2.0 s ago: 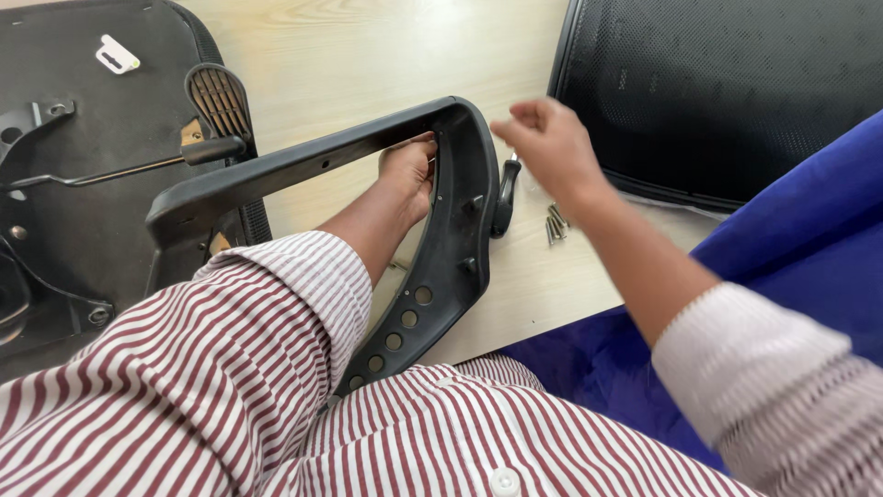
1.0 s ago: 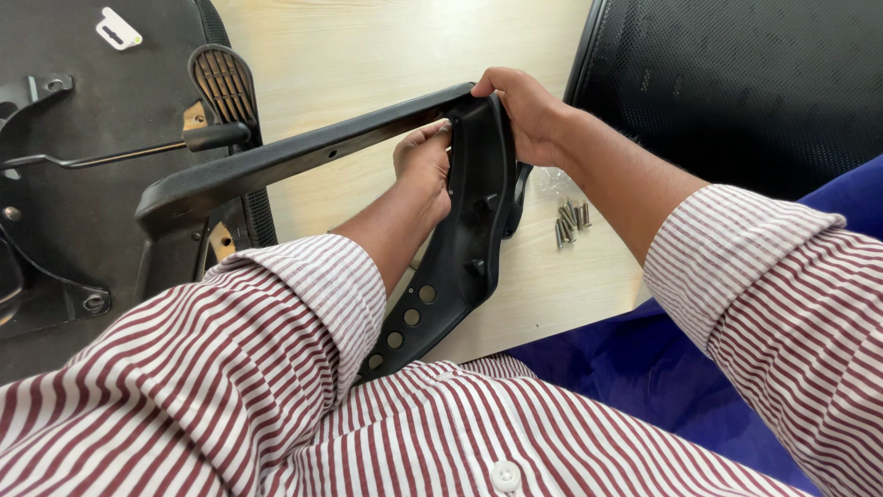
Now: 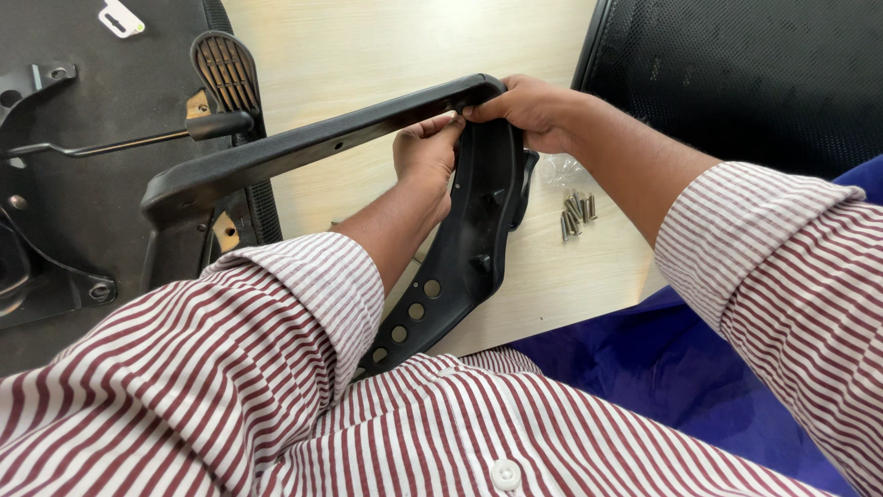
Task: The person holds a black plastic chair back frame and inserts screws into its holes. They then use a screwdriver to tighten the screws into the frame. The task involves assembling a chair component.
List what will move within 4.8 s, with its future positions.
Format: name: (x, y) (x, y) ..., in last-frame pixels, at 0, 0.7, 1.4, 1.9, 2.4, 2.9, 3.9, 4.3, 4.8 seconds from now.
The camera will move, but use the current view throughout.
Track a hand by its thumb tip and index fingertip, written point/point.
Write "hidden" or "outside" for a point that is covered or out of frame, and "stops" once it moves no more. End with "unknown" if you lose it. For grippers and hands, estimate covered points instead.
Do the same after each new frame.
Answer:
left hand: (462, 116)/(462, 123) (465, 121)/(464, 131) (463, 119)/(464, 127) (462, 158)/(467, 161) (458, 127)/(460, 128) (456, 124)/(464, 118) (453, 130)/(460, 118) (460, 120)/(467, 112) (457, 128)/(454, 118)
right hand: (466, 112)/(471, 115) (467, 116)/(472, 109) (467, 111)/(466, 106) (466, 112)/(464, 108) (468, 110)/(471, 103) stops

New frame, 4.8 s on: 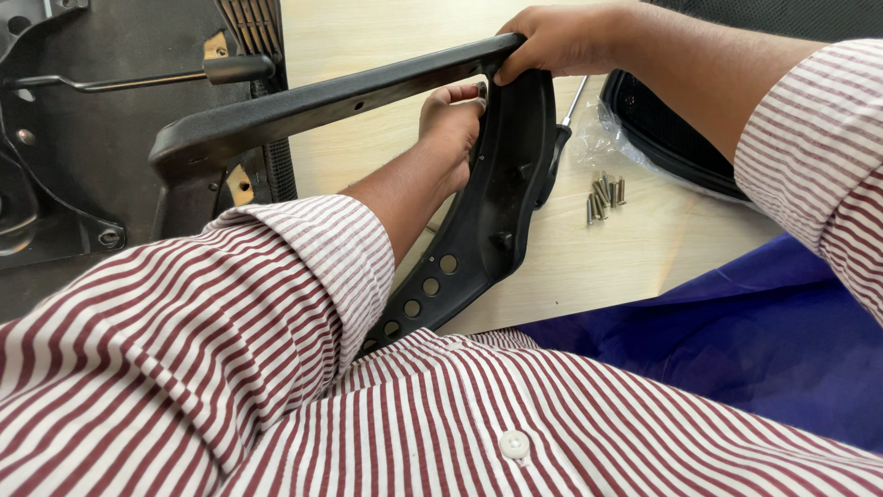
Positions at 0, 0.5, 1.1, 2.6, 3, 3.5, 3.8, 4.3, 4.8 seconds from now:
left hand: (486, 99)/(483, 89) (495, 110)/(499, 95) (488, 98)/(498, 85) (488, 83)/(501, 85) (485, 89)/(490, 85) (490, 88)/(488, 88) (494, 87)/(493, 87) (494, 133)/(485, 130) (487, 143)/(486, 150)

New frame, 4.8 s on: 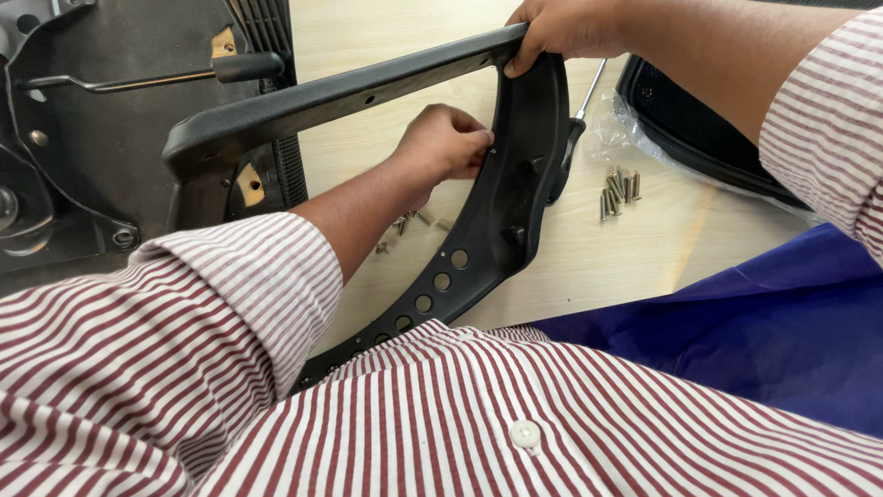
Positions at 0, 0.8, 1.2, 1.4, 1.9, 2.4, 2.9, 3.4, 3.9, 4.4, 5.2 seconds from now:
left hand: (491, 136)/(490, 143) (492, 153)/(485, 155) (495, 148)/(485, 154) (492, 147)/(482, 152) (493, 146)/(487, 151) (493, 148)/(488, 150) (483, 161)/(485, 157) (483, 151)/(488, 153) (479, 158)/(485, 155) (481, 164)/(483, 159) (485, 177)/(462, 149)
right hand: (510, 75)/(511, 52) (504, 70)/(503, 52) (505, 66)/(499, 59) (502, 67)/(495, 60) (512, 62)/(504, 57) (505, 63)/(499, 57) (512, 119)/(514, 119) (508, 145)/(520, 118) (491, 155)/(557, 40) (488, 157)/(549, 50) (495, 159)/(477, 149)

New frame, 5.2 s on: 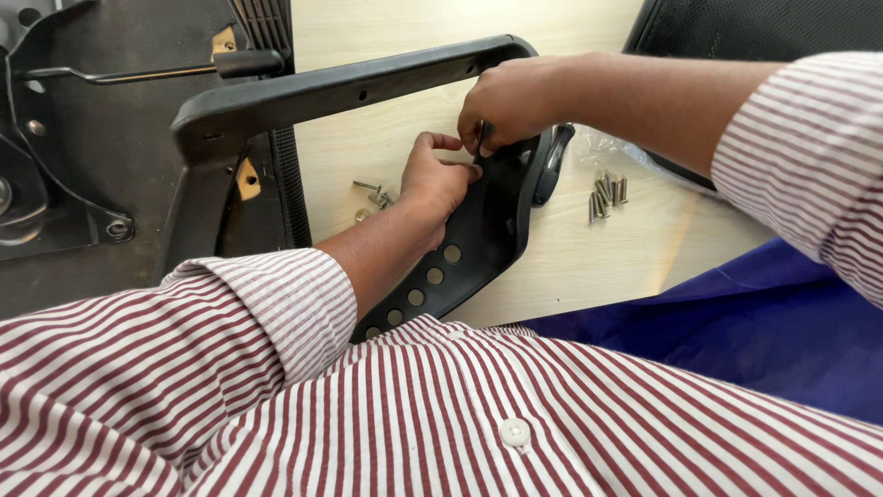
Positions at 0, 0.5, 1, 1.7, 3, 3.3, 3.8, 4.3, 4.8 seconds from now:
black plastic chair frame with round holes: (498, 179) (502, 189) (499, 182) (502, 192) (501, 200) stops
left hand: (479, 173)/(456, 145) (472, 185)/(472, 175) (473, 164)/(483, 165) (476, 169)/(480, 165) (478, 178)/(483, 177) (487, 185)/(483, 179) (496, 189)/(481, 195) stops
right hand: (489, 155)/(471, 145) (490, 170)/(483, 163) (490, 163)/(474, 155) (494, 170)/(483, 155) (493, 179)/(482, 163) (493, 178)/(484, 166) (497, 178)/(485, 175) stops

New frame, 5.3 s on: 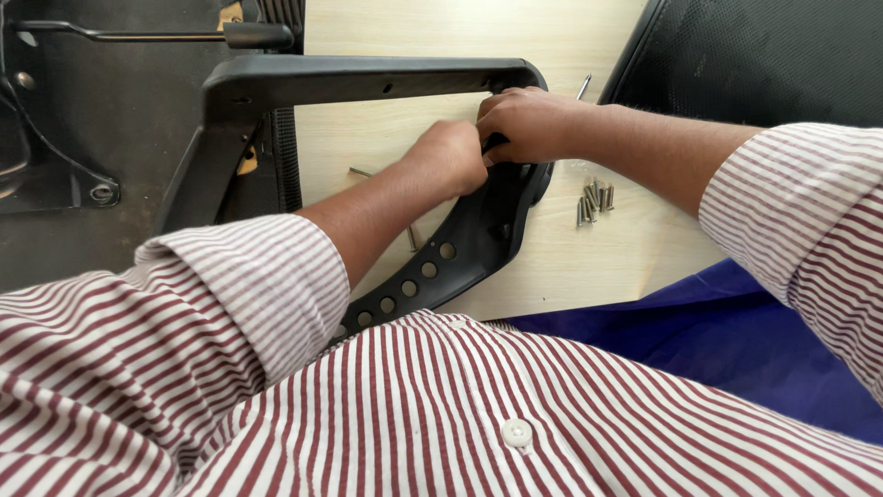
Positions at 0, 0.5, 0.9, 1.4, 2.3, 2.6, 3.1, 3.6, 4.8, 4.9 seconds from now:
left hand: (482, 169)/(464, 177) (425, 221)/(402, 231) (425, 246)/(420, 243) (434, 253)/(430, 244) (414, 267)/(415, 258) (416, 267)/(418, 257) (419, 265)/(423, 261) (410, 265)/(423, 256) (333, 342)/(344, 326) (333, 340)/(344, 325)
right hand: (491, 164)/(481, 144) (458, 161)/(454, 134) (471, 240)/(470, 226) (513, 308)/(507, 299) (446, 303)/(448, 286) (428, 275)/(437, 276) (426, 262)/(439, 264) (427, 257)/(434, 260) (397, 347)/(397, 354) (385, 344)/(379, 357)

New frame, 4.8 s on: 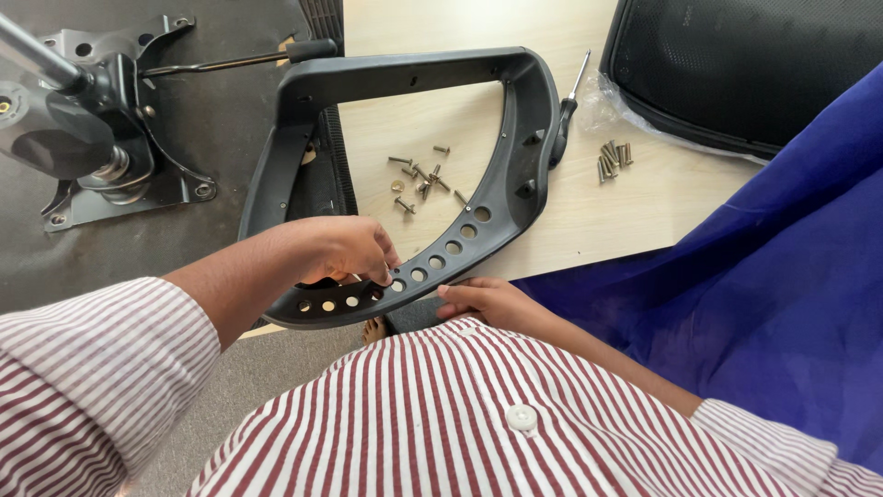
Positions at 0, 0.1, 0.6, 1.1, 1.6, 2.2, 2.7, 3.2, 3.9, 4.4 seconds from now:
black plastic chair frame with round holes: (512, 155) (514, 156) (514, 153) (519, 160) (517, 154) (532, 160) (532, 160) (526, 163) stops
left hand: (390, 282)/(397, 275) (390, 281)/(397, 274) (396, 271)/(397, 268) (398, 271)/(399, 257) (400, 269)/(403, 261) (327, 229)/(339, 216) (265, 322)/(276, 314) (394, 270)/(398, 262) (407, 279)/(418, 275) (402, 277)/(414, 272)
right hand: (445, 291)/(444, 303) (435, 284)/(429, 303) (469, 269)/(474, 278) (528, 217)/(533, 221) (497, 262)/(497, 250) (479, 227)/(481, 200) (480, 212)/(477, 204) (472, 213)/(474, 208) (463, 203)/(470, 208) (468, 204)/(469, 204)

